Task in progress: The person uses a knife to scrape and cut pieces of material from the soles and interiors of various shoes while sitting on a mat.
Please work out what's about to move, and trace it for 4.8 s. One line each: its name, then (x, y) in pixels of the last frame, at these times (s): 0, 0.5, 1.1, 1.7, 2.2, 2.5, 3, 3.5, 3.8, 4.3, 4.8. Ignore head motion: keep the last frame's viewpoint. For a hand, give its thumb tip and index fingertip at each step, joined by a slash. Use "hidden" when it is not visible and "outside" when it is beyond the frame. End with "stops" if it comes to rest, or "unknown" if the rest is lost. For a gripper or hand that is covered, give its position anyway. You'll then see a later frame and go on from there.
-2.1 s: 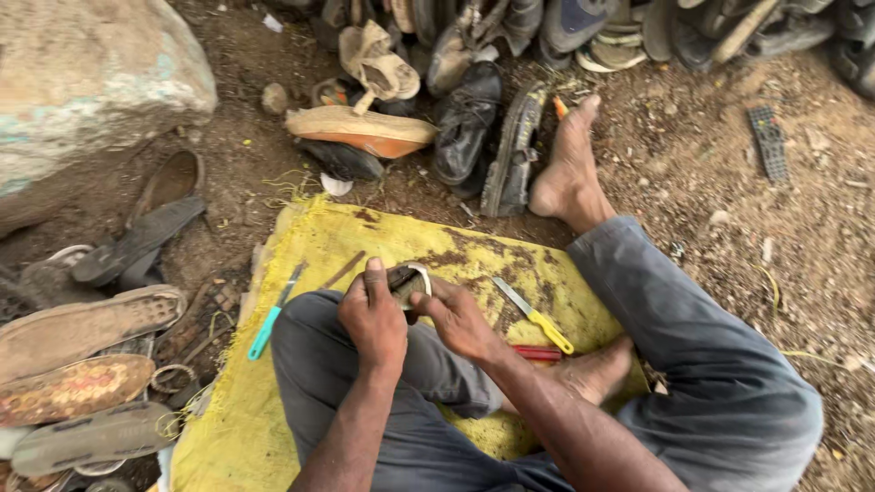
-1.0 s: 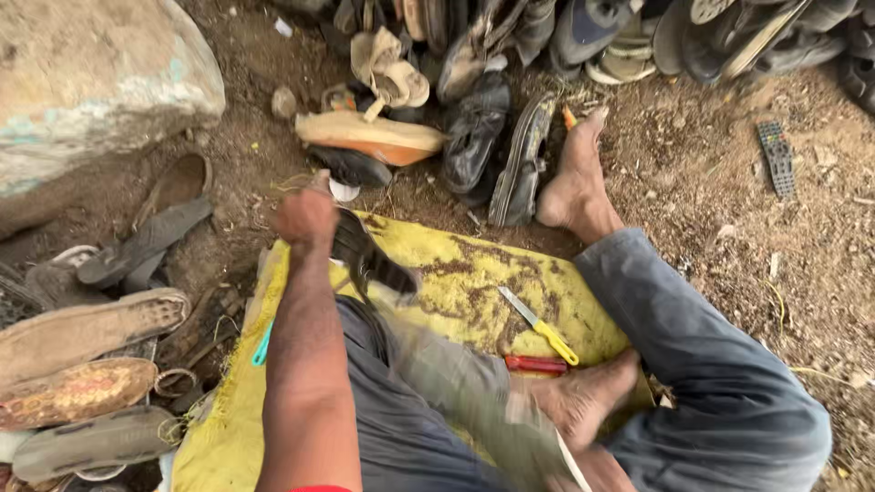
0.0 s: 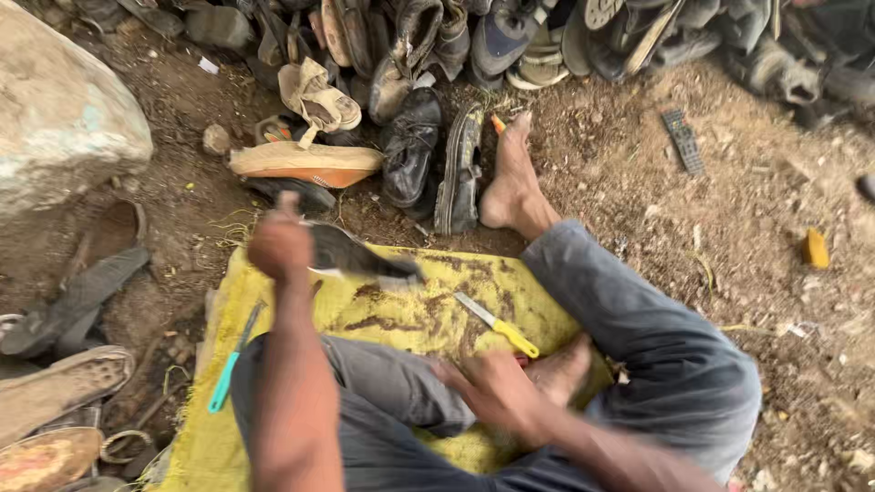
yellow-handled knife: (498, 325) (498, 325) (493, 321) (524, 290) (496, 300) (470, 278) (463, 284) (461, 287) (449, 304) (436, 316) (436, 334)
black sole with white rim: (358, 256) (362, 341) hidden hidden hidden hidden hidden hidden hidden hidden hidden
black strap shoe with yellow specks: (459, 169) (459, 169) (459, 169) (441, 251) (418, 270) (414, 269) (427, 253) (438, 241) (443, 246) (451, 240) (474, 240)
left hand: (305, 202)/(306, 231) (311, 252)/(291, 292) (466, 253)/(431, 240) (395, 261)/(389, 256) (423, 283)/(413, 276) (424, 274)/(424, 267) (429, 277)/(410, 242) (430, 272)/(415, 244) (429, 271)/(410, 245) (425, 270)/(408, 250) (435, 260)/(411, 229)
right hand: (442, 285)/(448, 264) (527, 145)/(504, 162) (510, 340)/(517, 324) (525, 307)/(534, 309) (500, 314)/(493, 305) (474, 281)/(477, 271) (474, 307)/(479, 291) (471, 313)/(472, 305) (451, 312)/(450, 308) (440, 327)/(437, 332) (437, 340)/(443, 329)

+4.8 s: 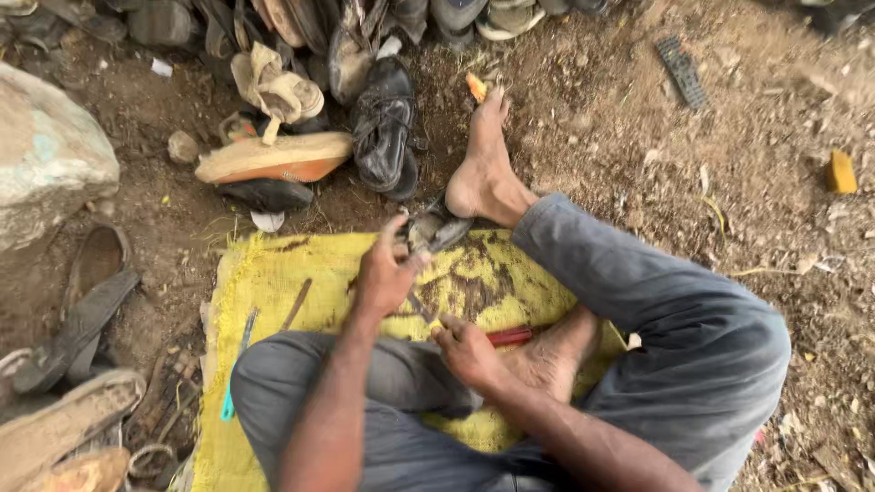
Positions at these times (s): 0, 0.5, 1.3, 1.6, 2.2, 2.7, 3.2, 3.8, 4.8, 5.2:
yellow-handled knife: (428, 317) (447, 310) (501, 344) (472, 381) (498, 373) (501, 290) (475, 264) (462, 269) (466, 263) (470, 282)
black strap shoe with yellow specks: (429, 232) (443, 252) (499, 255) (509, 253) (499, 273) (396, 259) (395, 262) (393, 258) (425, 242) (428, 243)
left hand: (415, 244)/(388, 215) (448, 292)/(437, 296) (520, 272)/(517, 280) (516, 253)/(518, 255) (504, 321)/(490, 315) (457, 229)/(450, 226) (453, 225)/(444, 228) (445, 222)/(440, 224) (432, 204)/(438, 211) (416, 202)/(422, 204)
right hand: (430, 323)/(437, 310) (449, 319)/(445, 328) (495, 354)/(498, 364) (463, 372)/(464, 370) (500, 382)/(499, 399) (508, 301)/(500, 312) (480, 276)/(477, 288) (467, 273)/(464, 287) (470, 267)/(471, 276) (478, 293)/(482, 302)

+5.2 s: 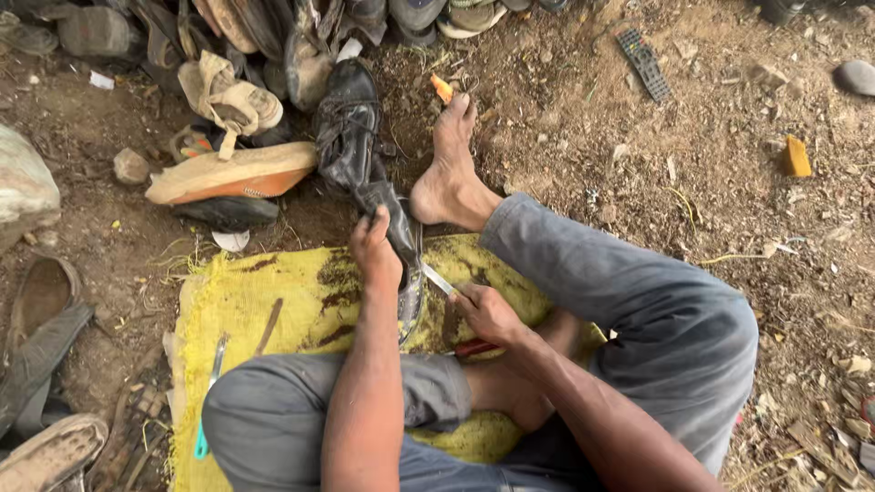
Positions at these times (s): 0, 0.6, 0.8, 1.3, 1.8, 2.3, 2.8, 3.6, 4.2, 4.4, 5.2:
yellow-handled knife: (444, 286) (444, 305) (441, 306) (455, 342) (442, 348) (458, 264) (482, 228) (463, 308) (404, 311) (394, 312) (432, 317)
black strap shoe with yellow specks: (398, 250) (400, 248) (402, 247) (408, 262) (407, 266) (349, 274) (367, 255) (368, 223) (362, 245) (351, 258) (218, 345)
beige insole: hidden hidden hidden hidden (431, 239) (429, 233) (412, 238) hidden hidden hidden hidden
left hand: (383, 208)/(389, 210) (412, 258)/(389, 243) (421, 287)/(409, 280) (436, 283)/(430, 292) (419, 271)/(423, 286) (392, 302)/(363, 307) (385, 276)/(373, 286) (386, 259)/(373, 267) (371, 276)/(366, 286) (353, 278)/(350, 292) (216, 329)/(212, 338)
right hand: (453, 296)/(458, 305) (452, 310)/(457, 325) (445, 314)/(442, 310) (459, 355)/(459, 361) (441, 363)/(444, 372) (450, 291)/(469, 275) (484, 241)/(492, 232) (482, 355)/(472, 333) (409, 297)/(403, 288) (417, 328)/(405, 307) (472, 390)/(460, 370)

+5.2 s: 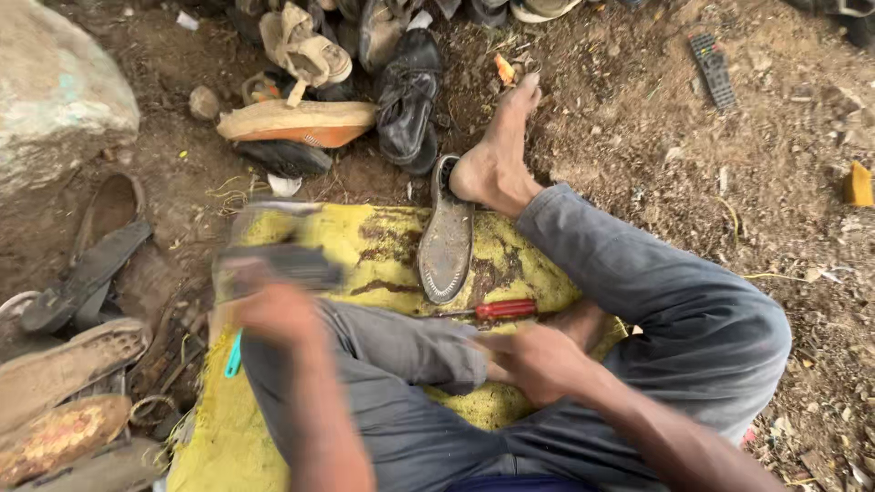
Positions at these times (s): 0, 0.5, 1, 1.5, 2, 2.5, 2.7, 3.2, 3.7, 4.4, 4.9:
yellow-handled knife: (475, 285) (499, 291) (548, 271) (499, 278) (486, 286) (495, 278) (491, 285) (497, 297) (443, 226) (456, 257) (441, 276)
small black shoe: (283, 157) (283, 157) (283, 157) (283, 157) (301, 139) (312, 163) (391, 213) (438, 214) (441, 210) stops
left hand: (283, 253)/(275, 263) (560, 274)/(542, 258) (430, 256)/(430, 265) (287, 173)/(270, 179) (285, 161)/(279, 160) (294, 184)/(301, 195) (369, 235)/(367, 240) (425, 237)/(419, 232) (427, 230)/(426, 229) (428, 233)/(423, 231) (436, 234)/(427, 234)
right hand: (504, 359)/(494, 339) (516, 319)/(511, 294) (555, 295)/(549, 272) (516, 302)/(510, 281) (503, 307)/(500, 284) (509, 301)/(505, 283) (506, 306)/(501, 286) (514, 326)/(510, 297) (460, 246)/(455, 228) (463, 270)/(462, 256) (441, 285)/(444, 274)

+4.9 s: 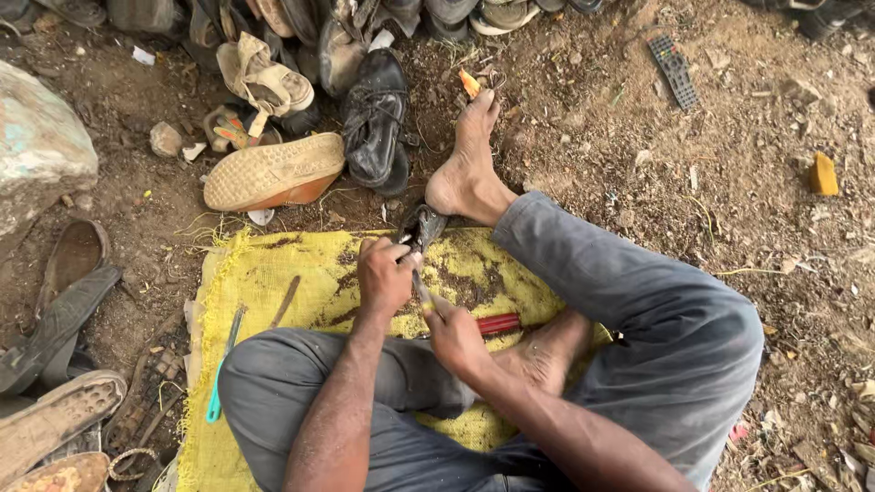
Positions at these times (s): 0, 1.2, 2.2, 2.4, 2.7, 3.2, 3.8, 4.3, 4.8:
yellow-handled knife: (425, 299) (463, 316) (486, 297) (494, 285) (487, 291) (482, 291) (471, 255) (470, 266) (459, 267)
small black shoe: (420, 231) (493, 247) (451, 239) (448, 238) (449, 239) (437, 243) (451, 258) (446, 256) (438, 265)
left hand: (418, 257)/(409, 257) (447, 282)/(450, 269) (494, 257)/(485, 251) (491, 256)/(482, 255) (486, 250)/(479, 248) (485, 249)/(476, 252) (458, 235)/(452, 232) (447, 230)/(440, 229) (444, 229)/(440, 231)
right hand: (426, 309)/(428, 296) (461, 330)/(461, 308) (485, 305)/(488, 293) (489, 298)/(493, 287) (486, 304)/(483, 300) (477, 295)/(479, 284) (468, 263)/(467, 251) (476, 274)/(470, 271) (458, 266)/(460, 256)

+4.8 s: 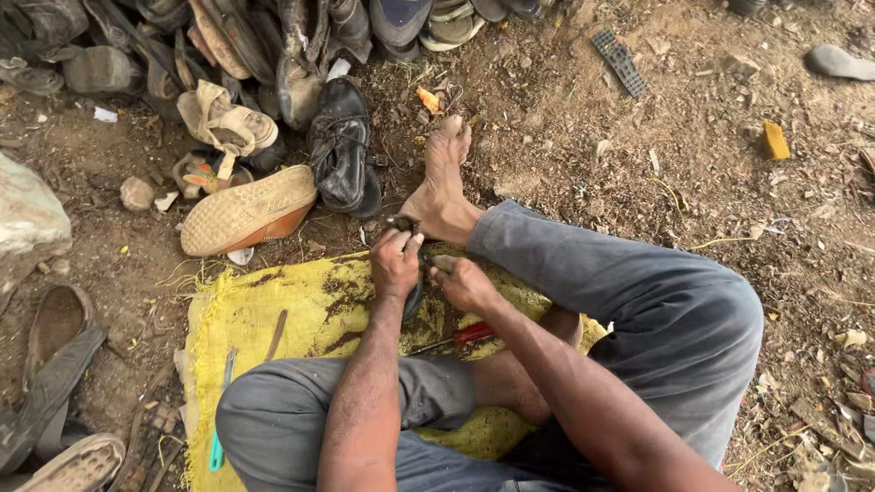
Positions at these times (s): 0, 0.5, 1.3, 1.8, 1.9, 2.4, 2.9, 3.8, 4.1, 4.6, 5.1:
yellow-handled knife: (433, 269) (430, 299) (423, 348) (437, 352) (439, 344) (442, 308) (442, 315) (414, 276) (432, 299) (441, 338) (479, 285)
small black shoe: (407, 269) (401, 268) (405, 261) (422, 263) (412, 258) (398, 261) (383, 273) (370, 281) (369, 281) (289, 310) hidden
left hand: (413, 235)/(411, 238) (404, 234)/(405, 237) (385, 221)/(394, 226) (444, 284)/(408, 258) (435, 276)/(398, 255) (416, 251)/(384, 247) (390, 262)/(371, 257) (380, 269)/(355, 279) (369, 269)/(345, 282) (293, 294)/(275, 311) (443, 215)/(407, 206)
right hand: (431, 268)/(433, 258) (432, 289)/(435, 287) (421, 355)/(425, 342) (432, 355)/(434, 339) (437, 349)/(438, 332) (437, 315)/(441, 300) (443, 327)/(444, 304) (429, 292)/(418, 270) (442, 315)/(430, 293) (460, 351)/(445, 330) (485, 309)/(483, 298)

